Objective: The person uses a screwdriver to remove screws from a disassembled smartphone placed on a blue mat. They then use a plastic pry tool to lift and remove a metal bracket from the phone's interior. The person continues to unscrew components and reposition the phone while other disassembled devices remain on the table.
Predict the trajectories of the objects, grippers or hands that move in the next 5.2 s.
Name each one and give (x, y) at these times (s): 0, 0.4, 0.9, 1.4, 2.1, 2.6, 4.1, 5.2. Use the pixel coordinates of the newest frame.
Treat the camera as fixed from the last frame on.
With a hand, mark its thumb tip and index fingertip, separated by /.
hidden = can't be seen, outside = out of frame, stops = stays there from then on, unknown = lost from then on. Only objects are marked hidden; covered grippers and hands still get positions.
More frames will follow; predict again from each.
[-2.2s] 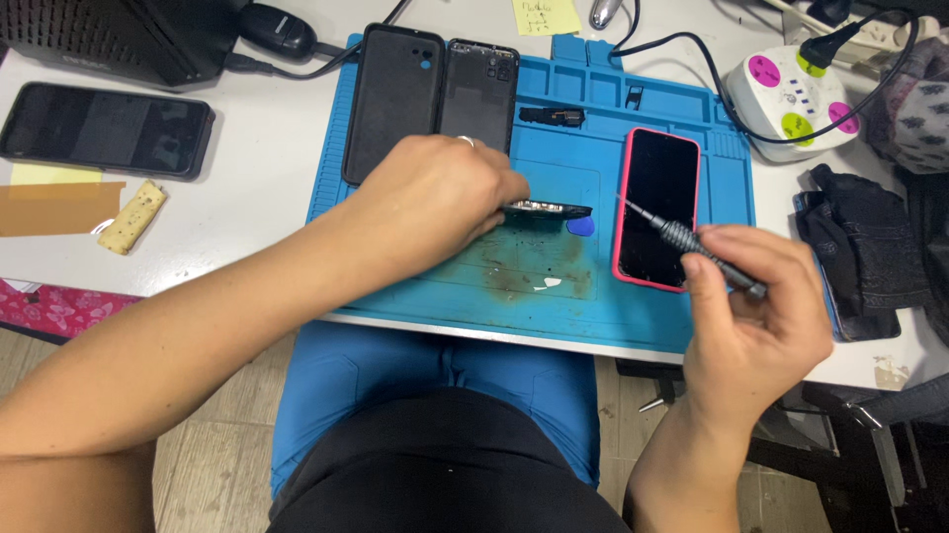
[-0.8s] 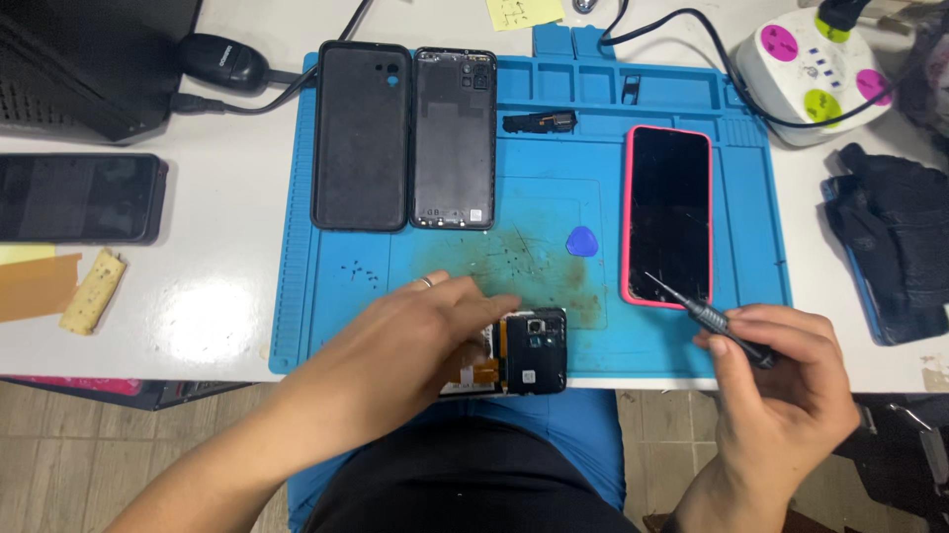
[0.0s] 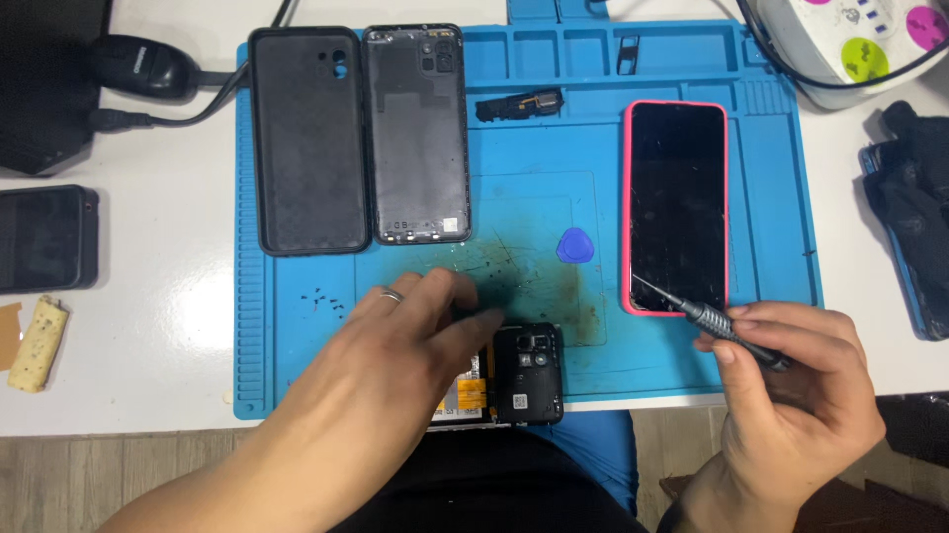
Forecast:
disassembled smartphone: (460, 376) (460, 376) (460, 376) (460, 376) (460, 376) (460, 376) (460, 376) (484, 352)
precision screwdriver: (715, 323) (713, 323) (723, 326) (727, 325) (728, 323) (729, 321) (736, 308) (748, 320)
black motherboard cover bracket: (528, 373) (528, 373) (528, 373) (528, 373) (528, 373) (528, 373) (528, 373) (555, 349)
left hand: (466, 376)/(500, 333) (477, 306)/(491, 317) (491, 267)/(510, 269) (502, 252)/(499, 276) (484, 246)/(484, 248) (475, 246)/(466, 265) (296, 290)/(288, 291) (455, 417)/(461, 318)
right hand: (720, 327)/(747, 327) (724, 333)/(752, 333) (728, 336)/(758, 337) (731, 337)/(759, 334) (731, 332)/(759, 330) (733, 330)/(761, 330) (748, 322)/(770, 320) (749, 331)/(787, 328)

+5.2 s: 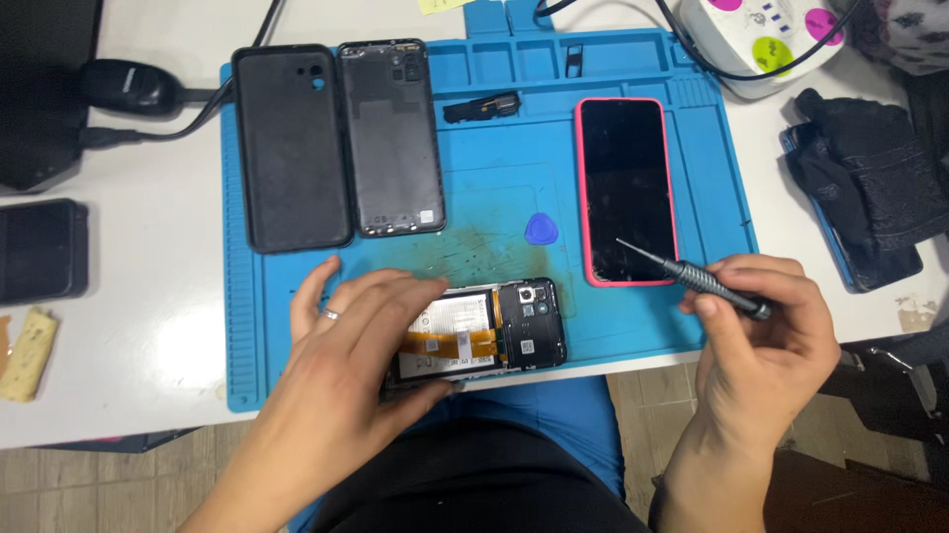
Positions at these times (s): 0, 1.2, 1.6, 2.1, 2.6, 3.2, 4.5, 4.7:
disassembled smartphone: (467, 333) (480, 353) (480, 377) (475, 340) (469, 324) (467, 323) (474, 319) (474, 319)
precision screwdriver: (697, 278) (664, 270) (684, 265) (665, 279) (753, 241) (769, 231) (727, 224) (727, 224)
black motherboard cover bracket: (532, 324) (555, 345) (559, 369) (548, 333) (541, 317) stops
left hand: (443, 387)/(443, 289) (467, 433)/(455, 386) (430, 437)/(461, 414) (466, 418)/(449, 380) (453, 408)/(438, 383) (456, 412)/(443, 388) (455, 412)/(433, 401) (461, 409)/(434, 407)
right hand: (699, 288)/(730, 281) (702, 290)/(709, 282) (742, 270)/(749, 278) (705, 313)/(736, 307) (754, 250)/(786, 270) (795, 236)/(810, 248) (540, 246)/(529, 224) (534, 232)/(542, 231)

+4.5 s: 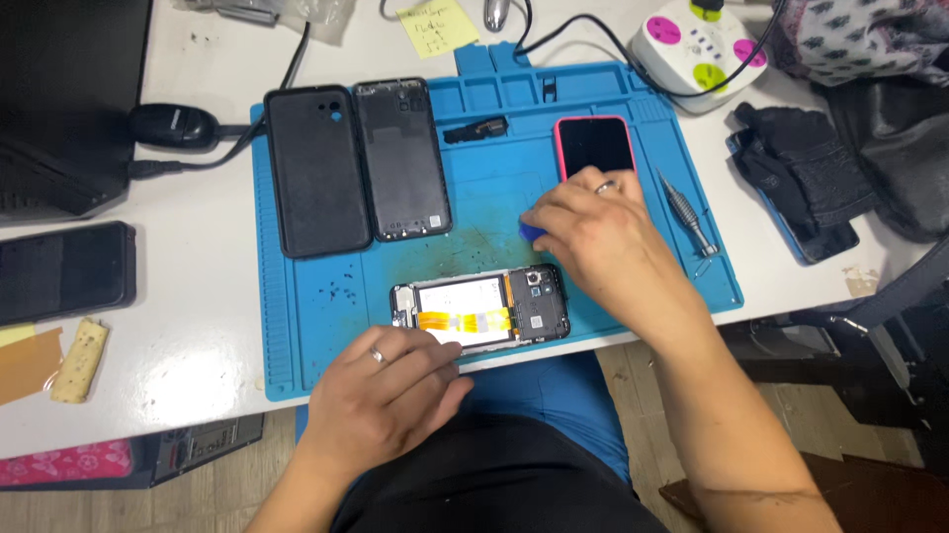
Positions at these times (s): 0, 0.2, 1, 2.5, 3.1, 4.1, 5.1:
blue plastic pry pick: (531, 231) (531, 234) (591, 309) (554, 346) (550, 352) (555, 357) (559, 352)
left hand: (473, 380)/(453, 374) (478, 377)/(454, 378) (518, 369)/(523, 336) (546, 347)/(534, 318) (543, 345)/(534, 312) (536, 346)/(537, 312) (539, 357)/(539, 310)
right hand: (533, 243)/(523, 224) (527, 231)/(534, 230) (582, 330)/(586, 291) (556, 362)/(551, 354) (567, 373)/(552, 359) (562, 369)/(553, 362) (559, 356)/(559, 360)

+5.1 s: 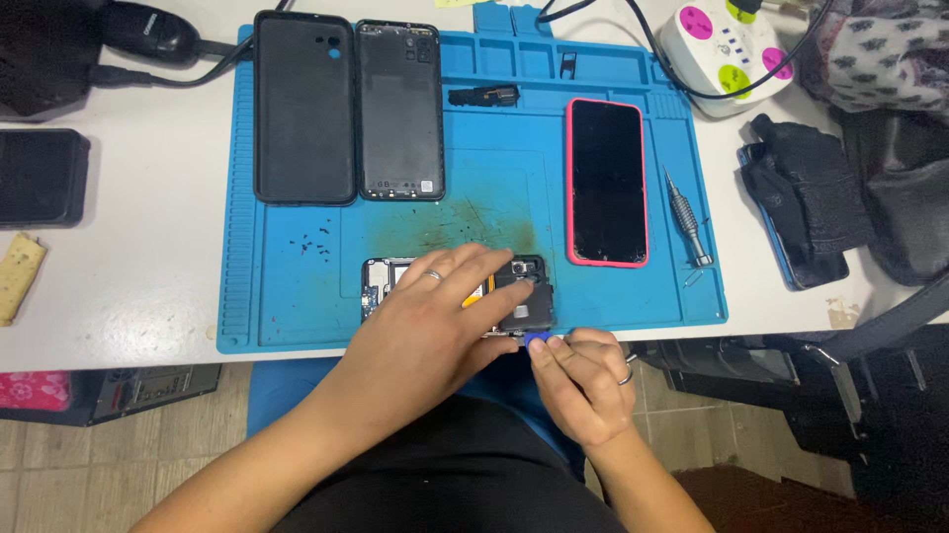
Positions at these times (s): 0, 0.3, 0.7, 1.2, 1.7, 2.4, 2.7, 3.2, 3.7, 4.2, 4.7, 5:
disassembled smartphone: (457, 296) (458, 298) (458, 299) (458, 299) (458, 299) (458, 299) (460, 299) (463, 288) (466, 291) (458, 420) (487, 253) (483, 274)
blue plastic pry pick: (537, 339) (537, 336) (569, 339) (619, 290) (613, 284) (594, 287) stops
black motherboard cover bracket: (525, 298) (525, 296) (518, 211) (509, 106) (503, 147) (495, 147) stops
left hand: (515, 340)/(523, 291) (516, 332)/(530, 266) (497, 255)/(496, 244) (474, 101)/(476, 94) (457, 157)/(455, 158) (373, 313)/(347, 304) (399, 350)/(371, 294) (392, 329)/(374, 277) (432, 336)/(470, 214) (475, 451)/(482, 352) (471, 302)/(474, 243) (455, 314)/(467, 280)
right hand: (536, 343)/(535, 346) (537, 336)/(537, 342) (563, 335)/(570, 344) (620, 287)/(632, 289) (615, 286)/(626, 288) (597, 304)/(595, 298) (531, 333)/(558, 300) (525, 318)/(548, 286) (549, 317)/(570, 276) (610, 445)/(600, 384) (504, 340)/(509, 309) (524, 348)/(519, 327)

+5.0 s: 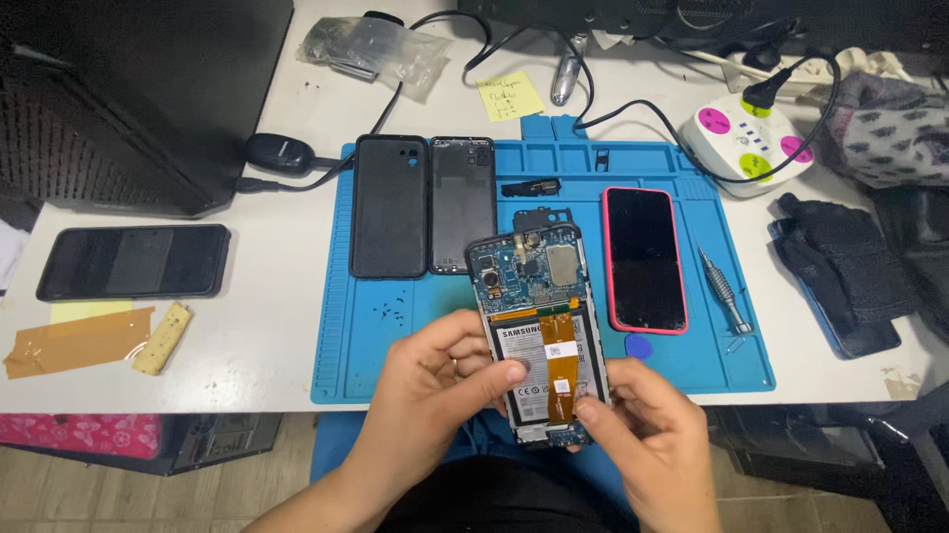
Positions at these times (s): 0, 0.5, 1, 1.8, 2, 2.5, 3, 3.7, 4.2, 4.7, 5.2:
disassembled smartphone: (540, 335) (537, 342) (537, 346) (533, 321) (574, 327) (584, 348) (510, 341) (511, 352) stops
left hand: (521, 366)/(528, 339) (522, 378)/(525, 340) (519, 381)/(522, 341) (521, 343)/(500, 312) (546, 401)/(544, 347) (537, 460)/(568, 410) (452, 348)/(454, 326) (355, 321)/(355, 303) (361, 325)/(367, 319) (500, 231)/(500, 223) (514, 166)/(521, 178)
right hand: (578, 402)/(573, 382) (549, 433)/(550, 284) (520, 455)/(527, 323) (488, 437)/(576, 317) (597, 414)/(620, 327) (630, 443)/(584, 317) (537, 386)/(573, 307) (535, 391)/(524, 308) (529, 403)/(525, 313) (552, 377)/(546, 340) (560, 376)/(555, 345)

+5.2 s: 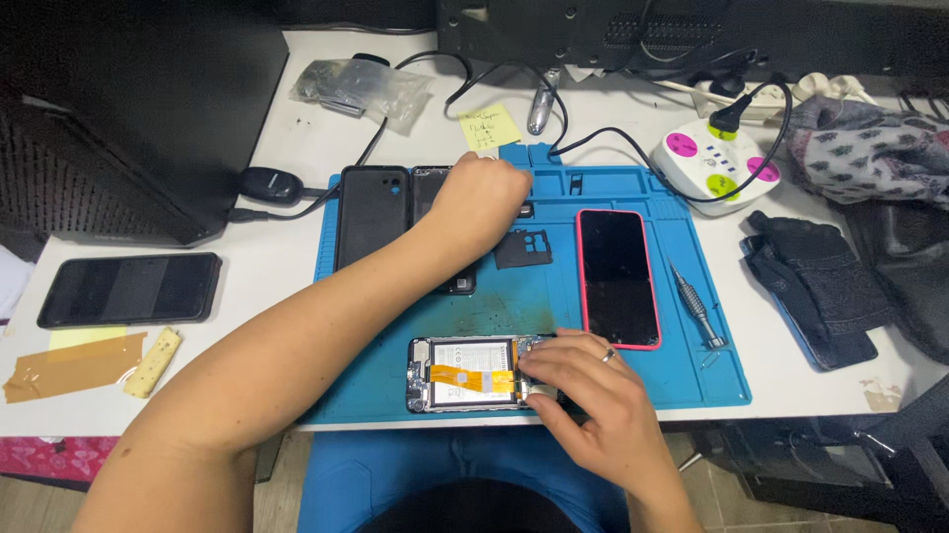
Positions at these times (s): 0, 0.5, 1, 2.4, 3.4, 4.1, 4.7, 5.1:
narrow black speaker module: (520, 210) hidden hidden (512, 198) (407, 354) (482, 224) (392, 234) (517, 205)
left hand: (493, 194)/(500, 205) (494, 210)/(503, 213) (494, 207)/(503, 212) (489, 192)/(487, 196) (392, 369)/(396, 369) (453, 240)/(459, 237) (387, 230)/(387, 232) (492, 201)/(493, 200)
right hand: (527, 394)/(523, 364) (529, 391)/(526, 373) (532, 387)/(528, 373) (537, 387)/(531, 375) (470, 420)/(471, 407) (577, 366)/(575, 360) (571, 360)/(566, 361) (569, 361)/(563, 362)

